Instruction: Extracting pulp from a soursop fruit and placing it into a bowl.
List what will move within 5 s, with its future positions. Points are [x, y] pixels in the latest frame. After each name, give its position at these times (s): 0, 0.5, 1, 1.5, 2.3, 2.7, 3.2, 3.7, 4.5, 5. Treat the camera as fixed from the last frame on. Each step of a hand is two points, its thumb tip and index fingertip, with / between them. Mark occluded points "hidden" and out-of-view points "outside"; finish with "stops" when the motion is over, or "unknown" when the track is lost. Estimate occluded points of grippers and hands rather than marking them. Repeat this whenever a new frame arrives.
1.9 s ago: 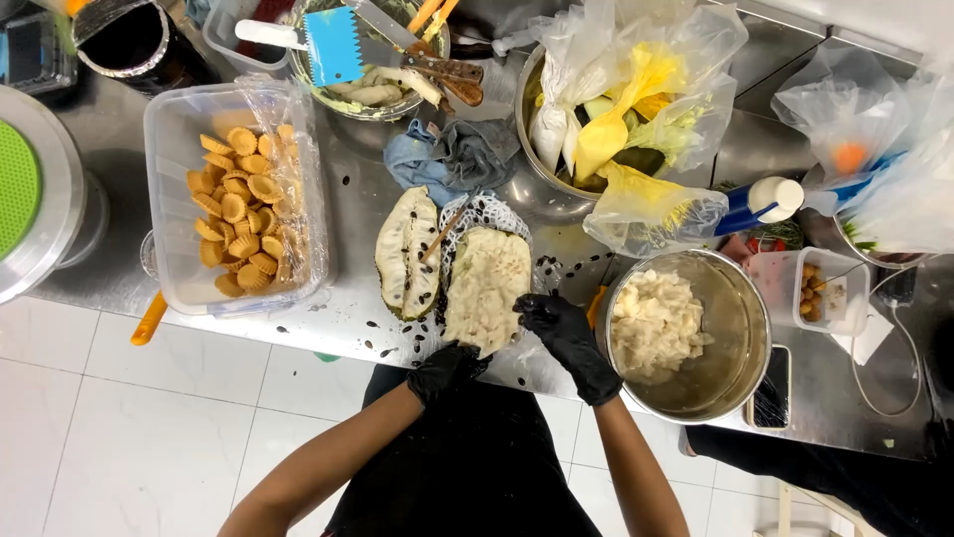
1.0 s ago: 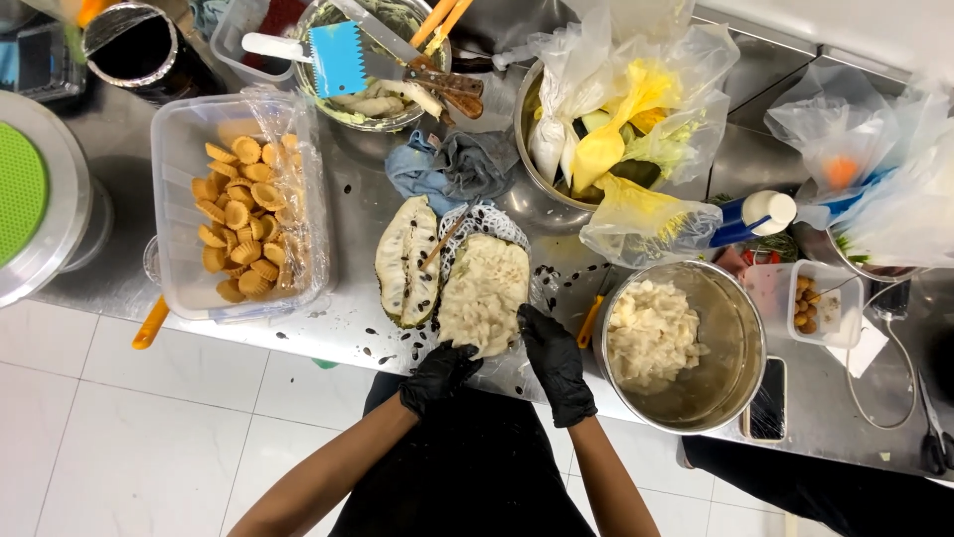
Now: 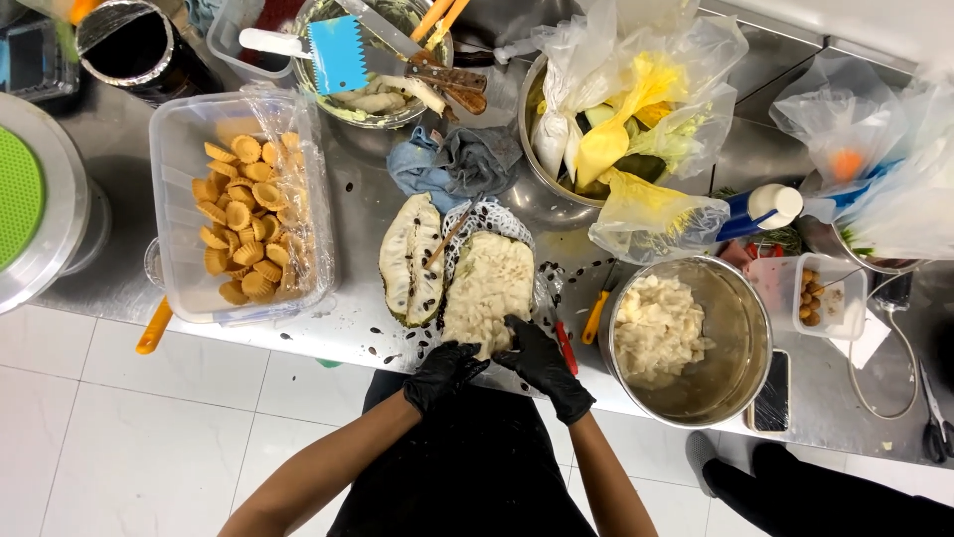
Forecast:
left hand: [470, 351]/[475, 347] [466, 343]/[481, 344] [478, 356]/[481, 354] [480, 356]/[486, 353] [489, 361]/[489, 355] [491, 344]/[497, 339] [487, 349]/[494, 343] [482, 359]/[493, 355] [483, 354]/[489, 347] [486, 345]/[488, 339]
right hand: [496, 355]/[509, 316] [483, 352]/[487, 326] [507, 328]/[505, 325] [481, 360]/[486, 333] [502, 327]/[501, 319] [498, 355]/[496, 329] [498, 349]/[494, 331] [494, 346]/[496, 318] [513, 317]/[512, 302] [496, 340]/[484, 309]

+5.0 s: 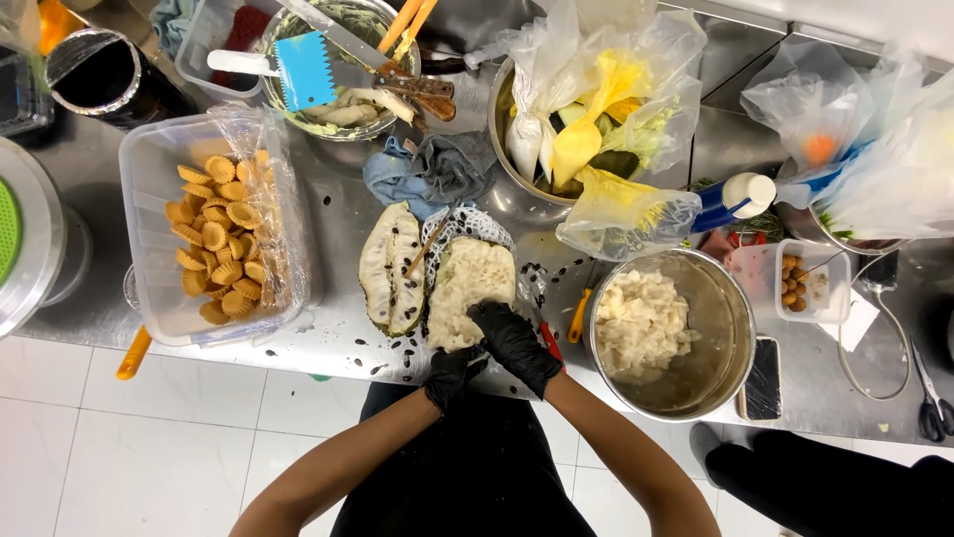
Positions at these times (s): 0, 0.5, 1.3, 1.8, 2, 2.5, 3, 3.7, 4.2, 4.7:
left hand: [476, 346]/[478, 340] [468, 344]/[466, 331] [462, 331]/[483, 331] [461, 335]/[470, 331] [459, 335]/[472, 335] [458, 330]/[469, 328] [450, 325]/[465, 322] stops
right hand: [483, 340]/[469, 311] [485, 305]/[477, 292] [486, 338]/[479, 322] [491, 306]/[482, 293] [502, 273]/[498, 264] [615, 348]/[632, 320] [495, 316]/[500, 308] [496, 323]/[493, 316] [497, 305]/[487, 308] [498, 304]/[488, 307]

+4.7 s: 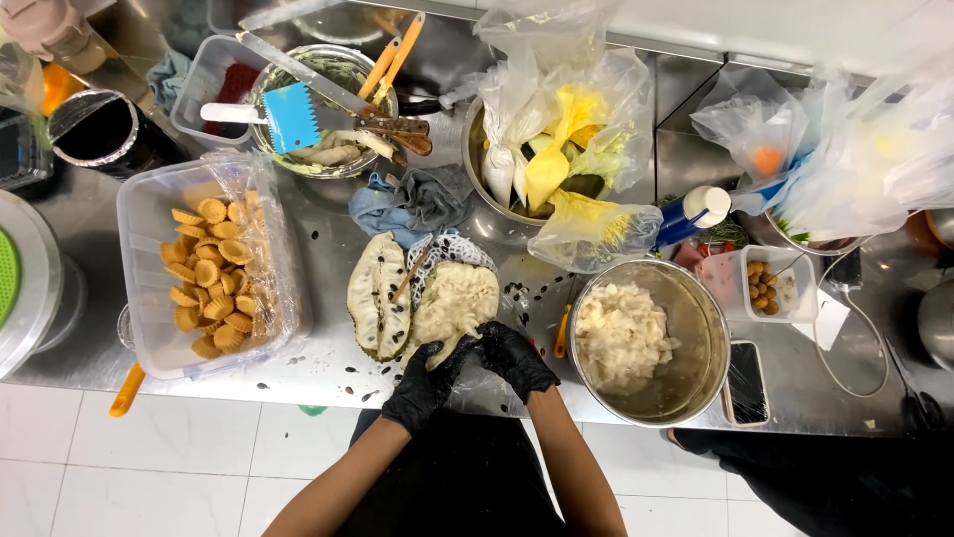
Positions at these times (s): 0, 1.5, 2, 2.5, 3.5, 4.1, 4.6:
left hand: [437, 342]/[457, 338] [471, 384]/[467, 371] [460, 377]/[460, 367] [474, 338]/[473, 327] [445, 337]/[441, 326] [441, 337]/[437, 325] [429, 342]/[419, 335]
right hand: [488, 324]/[479, 328] [488, 330]/[486, 300] [455, 376]/[447, 335] [481, 348]/[472, 304] [463, 324]/[460, 317] [452, 343]/[448, 325] [446, 339]/[444, 311]

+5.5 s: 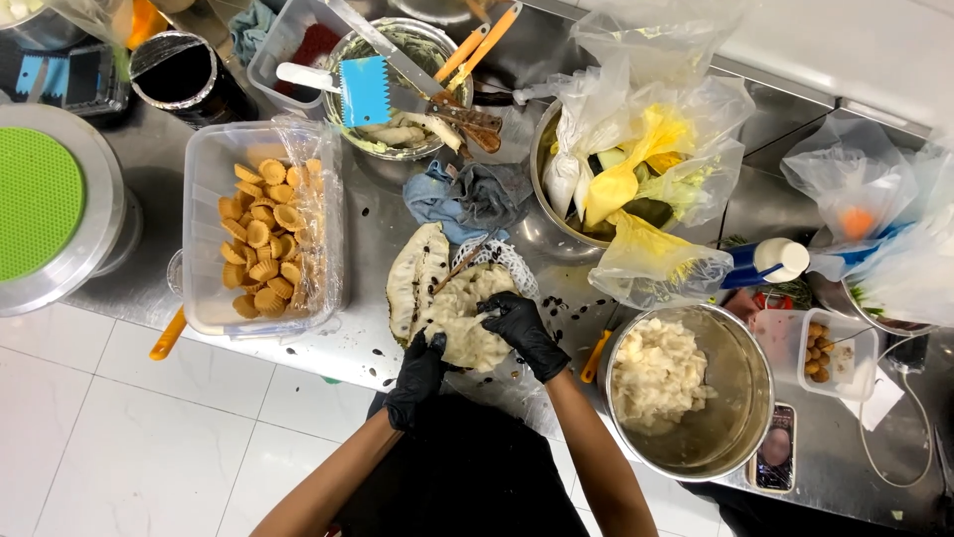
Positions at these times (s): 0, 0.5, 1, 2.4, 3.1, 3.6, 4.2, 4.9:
soursop half with mashed white pulp: [471, 316] [475, 317] [478, 319] [472, 317] [495, 312] [649, 355] [689, 360] [704, 361]
left hand: [440, 338]/[442, 328] [461, 342]/[459, 335] [473, 340]/[469, 334] [458, 325]/[458, 319] [478, 315]/[476, 301] [648, 363]/[659, 336] [688, 344]/[683, 321] [702, 359]/[704, 338]
right hand: [484, 323]/[482, 306] [466, 338]/[464, 307] [472, 337]/[472, 310] [486, 321]/[490, 303] [525, 347]/[537, 298] [654, 388]/[676, 357] [728, 433]/[733, 389] [685, 429]/[698, 415]

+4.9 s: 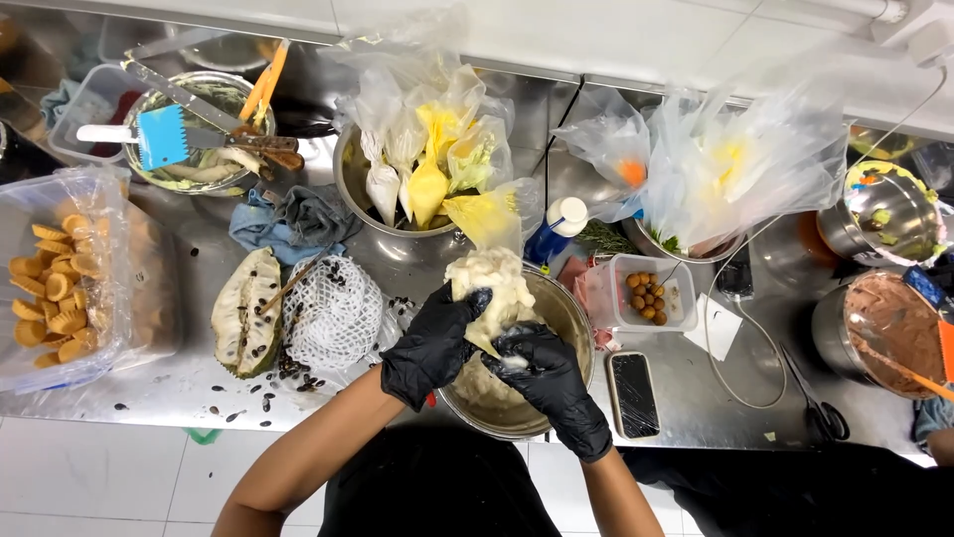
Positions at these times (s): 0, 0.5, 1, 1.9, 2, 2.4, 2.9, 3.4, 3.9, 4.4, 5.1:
soursop half with mashed white pulp: [492, 298] [500, 282] [495, 263] [482, 257] [482, 260] [463, 255] [455, 263] [456, 277] [438, 279] [397, 301] [290, 357]
left hand: [483, 295]/[490, 278] [496, 265]/[499, 247] [497, 233]/[502, 218] [468, 238]/[478, 223] [466, 240]/[478, 225] [443, 237]/[456, 220] [431, 247]/[444, 227] [434, 265]/[445, 238] [416, 269]/[428, 245] [367, 296]/[370, 262] [241, 363]/[250, 331]
right hand: [492, 366]/[499, 350] [520, 351]/[530, 306] [523, 334]/[529, 283] [532, 336]/[543, 325] [538, 333]/[546, 314] [548, 321]/[551, 310] [533, 341]/[525, 312] [548, 362]/[541, 348] [564, 345]/[557, 334] [552, 353]/[533, 335] [483, 339]/[466, 318]

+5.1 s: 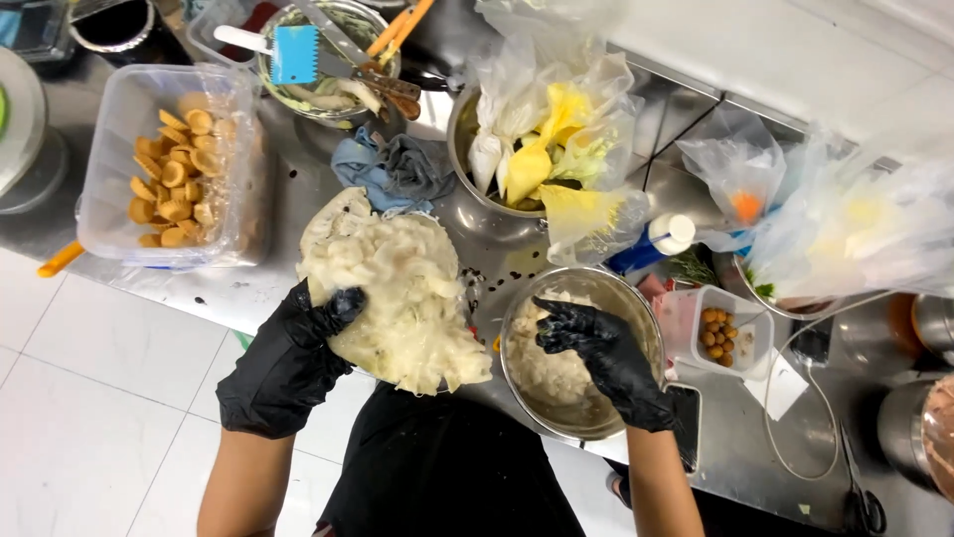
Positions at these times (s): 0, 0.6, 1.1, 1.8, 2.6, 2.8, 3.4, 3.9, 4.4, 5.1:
soursop half with mashed white pulp: [394, 301] [278, 280] [305, 252] [355, 250] [366, 250] [366, 253] [354, 257] [310, 251] [330, 249] [492, 290]
left hand: [355, 295]/[360, 266] [227, 280]/[243, 264] [264, 240]/[279, 231] [320, 237]/[335, 216] [331, 241]/[342, 220] [329, 243]/[340, 226] [312, 248]/[321, 233] [266, 243]/[274, 229] [293, 236]/[309, 224] [464, 278]/[483, 259]
right hand: [562, 335]/[548, 310] [443, 303]/[436, 273] [542, 328]/[536, 302] [602, 333]/[597, 317] [615, 326]/[606, 307] [626, 328]/[605, 311] [536, 306]/[532, 280] [496, 286]/[501, 240] [541, 293]/[546, 273] [516, 343]/[531, 319]

